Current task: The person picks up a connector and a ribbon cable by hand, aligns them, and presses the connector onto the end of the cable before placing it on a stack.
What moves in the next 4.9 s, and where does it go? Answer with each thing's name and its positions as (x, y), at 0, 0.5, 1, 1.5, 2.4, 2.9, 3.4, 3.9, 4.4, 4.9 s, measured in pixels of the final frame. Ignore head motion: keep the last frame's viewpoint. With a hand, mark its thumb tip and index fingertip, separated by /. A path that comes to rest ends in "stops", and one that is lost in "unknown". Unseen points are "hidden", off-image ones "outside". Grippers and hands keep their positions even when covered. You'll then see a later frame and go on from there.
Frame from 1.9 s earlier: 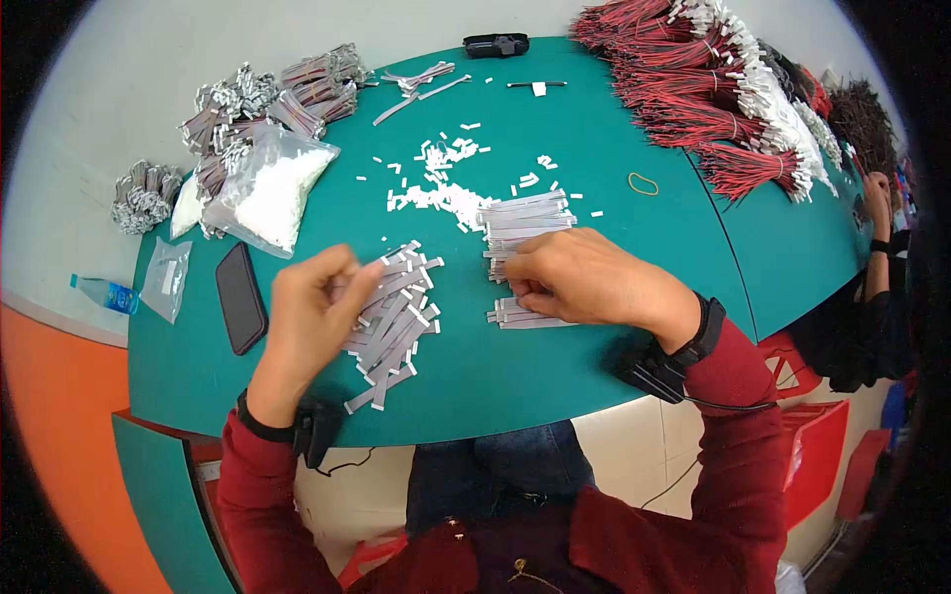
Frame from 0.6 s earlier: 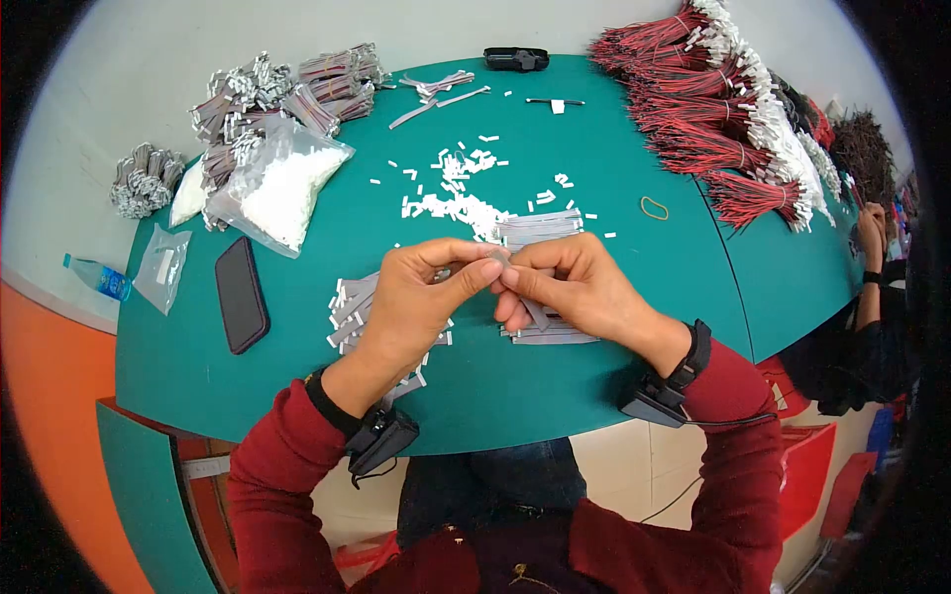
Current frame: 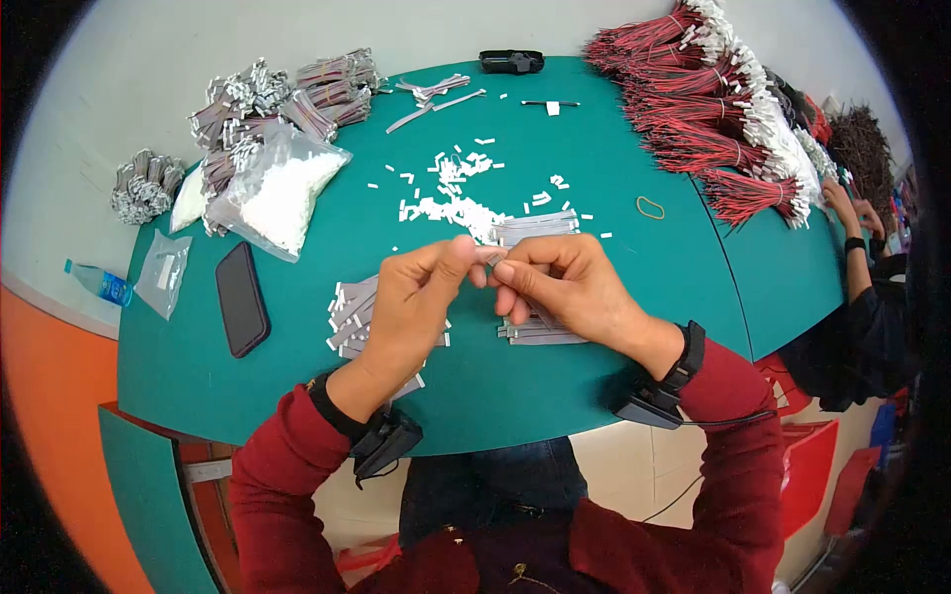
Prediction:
grey ribbon cable: (517, 279) (524, 275) (531, 250) (535, 243) (502, 286) stops
left hand: (482, 263)/(492, 259) (492, 257)/(503, 255) (461, 242)/(461, 231) (475, 242)/(471, 233) (467, 273)/(481, 264) (474, 278)/(488, 268) stops
right hand: (502, 268)/(498, 292) (506, 268)/(505, 295) (523, 248)/(517, 268) (529, 247)/(525, 269) (506, 293)/(507, 312) stops

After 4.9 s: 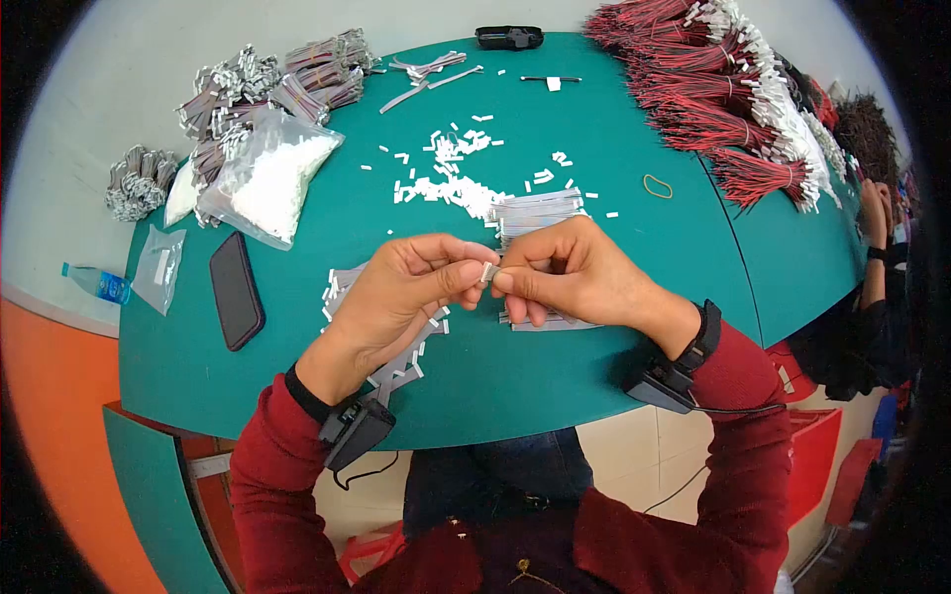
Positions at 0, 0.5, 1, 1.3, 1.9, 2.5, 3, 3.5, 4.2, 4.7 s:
grey ribbon cable: (505, 275) (507, 276) (507, 273) (502, 270) (498, 278) (495, 277) (517, 225) (511, 273) (514, 286) (513, 286)
left hand: (475, 269)/(489, 258) (480, 273)/(492, 258) (484, 271)/(494, 257) (473, 247)/(481, 262) (489, 273)/(475, 300) (492, 268)/(480, 292) (497, 276)/(485, 292) (480, 254)/(482, 246) stops
right hand: (501, 281)/(503, 303) (502, 286)/(512, 306) (500, 281)/(514, 307) (500, 273)/(507, 299) (495, 285)/(509, 311) (494, 289)/(502, 314) (538, 198)/(538, 209) (499, 254)/(495, 268) (491, 266)/(487, 287) (493, 266)/(487, 289)

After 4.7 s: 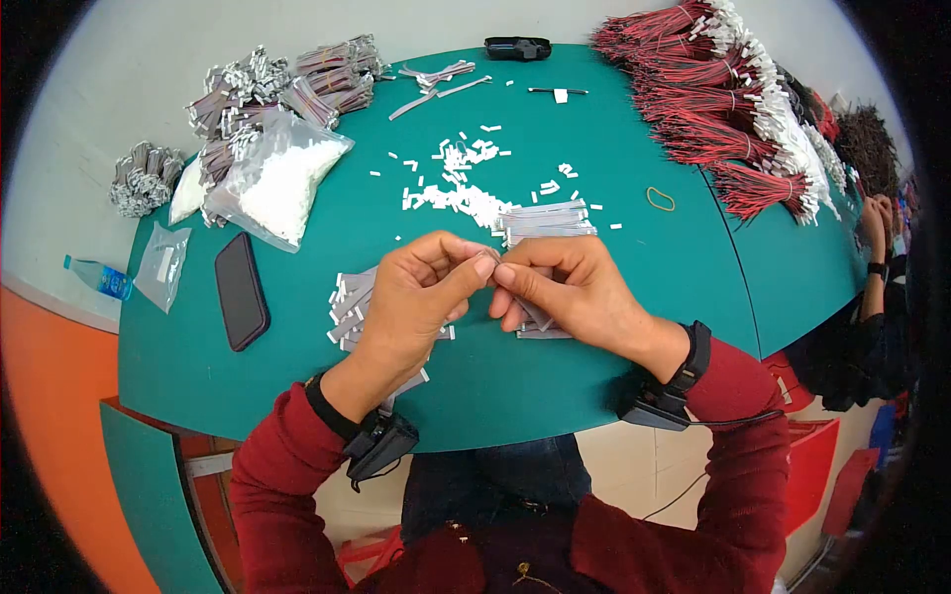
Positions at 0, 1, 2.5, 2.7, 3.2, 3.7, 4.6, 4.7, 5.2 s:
grey ribbon cable: (522, 294) (515, 285) (532, 233) (535, 233) (533, 229) (515, 250) (511, 268) stops
small white connector: hidden hidden hidden hidden (500, 225) (491, 252) (497, 263) stops
left hand: (484, 259)/(487, 260) (486, 259)/(489, 261) (454, 212)/(453, 200) (456, 207)/(453, 201) (492, 223)/(495, 212) (482, 247)/(495, 239) (488, 254)/(503, 249) stops
right hand: (503, 274)/(496, 296) (495, 276)/(500, 302) (527, 239)/(526, 262) (528, 240)/(527, 263) (538, 230)/(531, 252) (519, 258)/(517, 276) (513, 273)/(511, 287) (514, 272)/(508, 285) (512, 271)/(521, 294)

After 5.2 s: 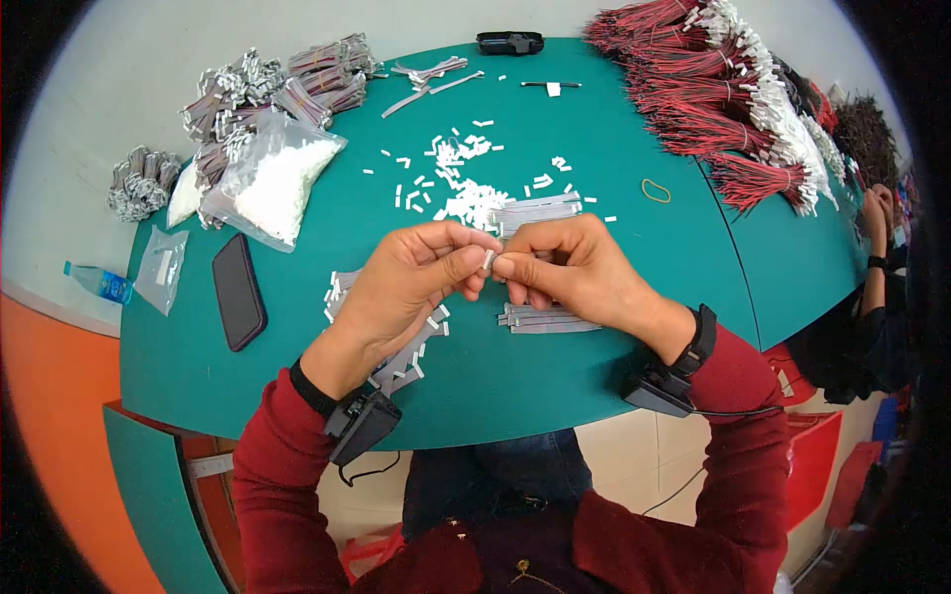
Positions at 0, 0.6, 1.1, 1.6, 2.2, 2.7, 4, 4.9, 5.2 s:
left hand: (479, 255)/(495, 247) (487, 259)/(497, 247) (488, 263)/(498, 247) (486, 247)/(471, 276) (493, 260)/(483, 289) (484, 244)/(470, 274) (442, 260)/(416, 283) (498, 275)/(481, 285) (495, 272)/(479, 282)
right hand: (502, 265)/(511, 289) (503, 268)/(512, 292) (505, 265)/(521, 292) (498, 267)/(508, 291) (499, 277)/(512, 307) (497, 274)/(502, 299) (565, 275)/(568, 265) (563, 261)/(563, 250) (557, 254)/(559, 243)

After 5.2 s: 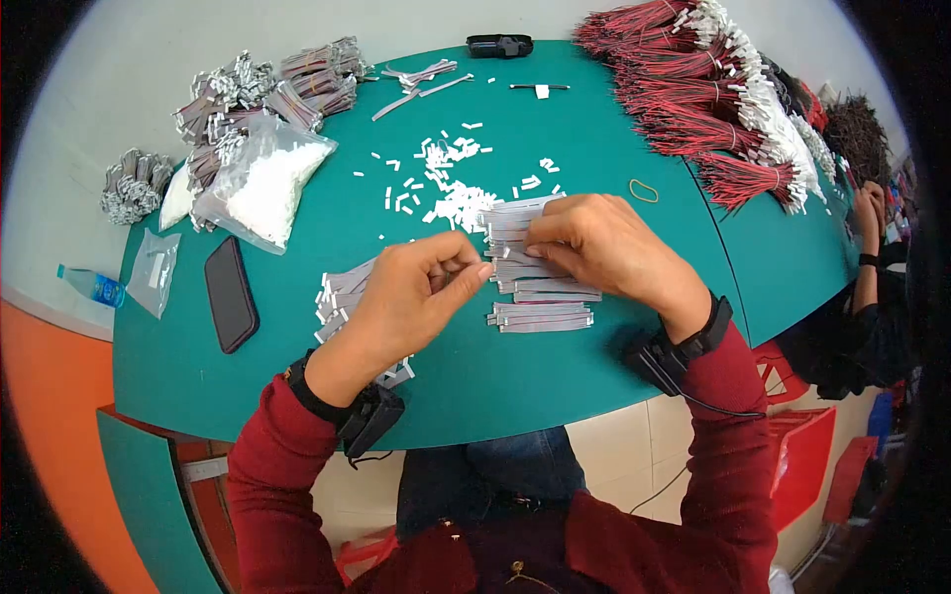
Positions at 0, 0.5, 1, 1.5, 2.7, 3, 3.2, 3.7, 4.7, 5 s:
grey ribbon cable: hidden hidden hidden (519, 257) (484, 291) (472, 282) (479, 282) (474, 247) (479, 236) (492, 207)
left hand: (483, 271)/(467, 282) (481, 272)/(466, 281) (481, 273)/(466, 282) (478, 276)/(468, 277) (462, 246)/(464, 245) (453, 234)/(457, 231) (459, 236)/(462, 232) (438, 215)/(454, 231) (450, 223)/(458, 229) (408, 200)/(408, 190)
right hand: (544, 254)/(547, 243) (541, 266)/(541, 253) (546, 260)/(544, 248) (544, 253)/(544, 243) (473, 263)/(470, 284) (461, 250)/(459, 274) (470, 255)/(473, 278) (466, 239)/(465, 268) (474, 233)/(474, 256) (490, 209)/(488, 230)

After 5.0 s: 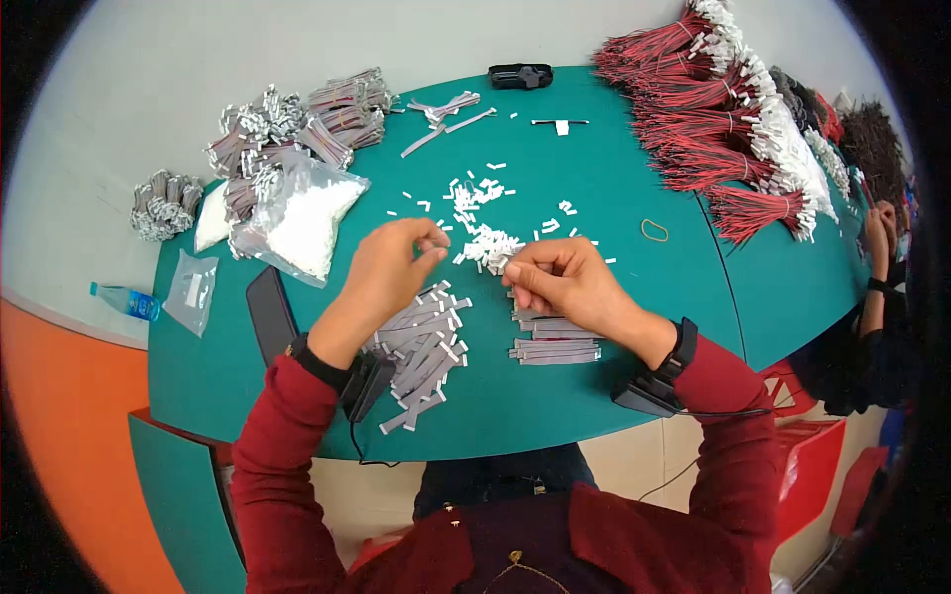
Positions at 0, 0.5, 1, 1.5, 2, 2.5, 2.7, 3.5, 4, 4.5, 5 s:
grey ribbon cable: (514, 269) (521, 267) (511, 273) (499, 296) (498, 301) (498, 301) (499, 301) (501, 302) (503, 299) (505, 295) (496, 308)
small white connector: hidden hidden (488, 271) (481, 289) (487, 296) (488, 297) (489, 298) (491, 300) (496, 296) (492, 293) hidden
left hand: (441, 252)/(440, 242) (455, 258)/(451, 251) (476, 271)/(484, 266) (471, 285)/(486, 279) (479, 293)/(492, 284) (479, 296)/(492, 287) (479, 295)/(492, 286) (484, 300)/(497, 290) (488, 301)/(496, 288) (481, 278)/(497, 281) (489, 298)/(482, 322)
right hand: (512, 272)/(510, 288) (518, 272)/(518, 289) (513, 278)/(513, 297) (502, 300)/(502, 313) (500, 305)/(498, 320) (502, 305)/(498, 318) (501, 305)/(499, 319) (501, 306)/(503, 323) (503, 306)/(510, 324) (501, 297)/(509, 320) (499, 311)/(507, 331)

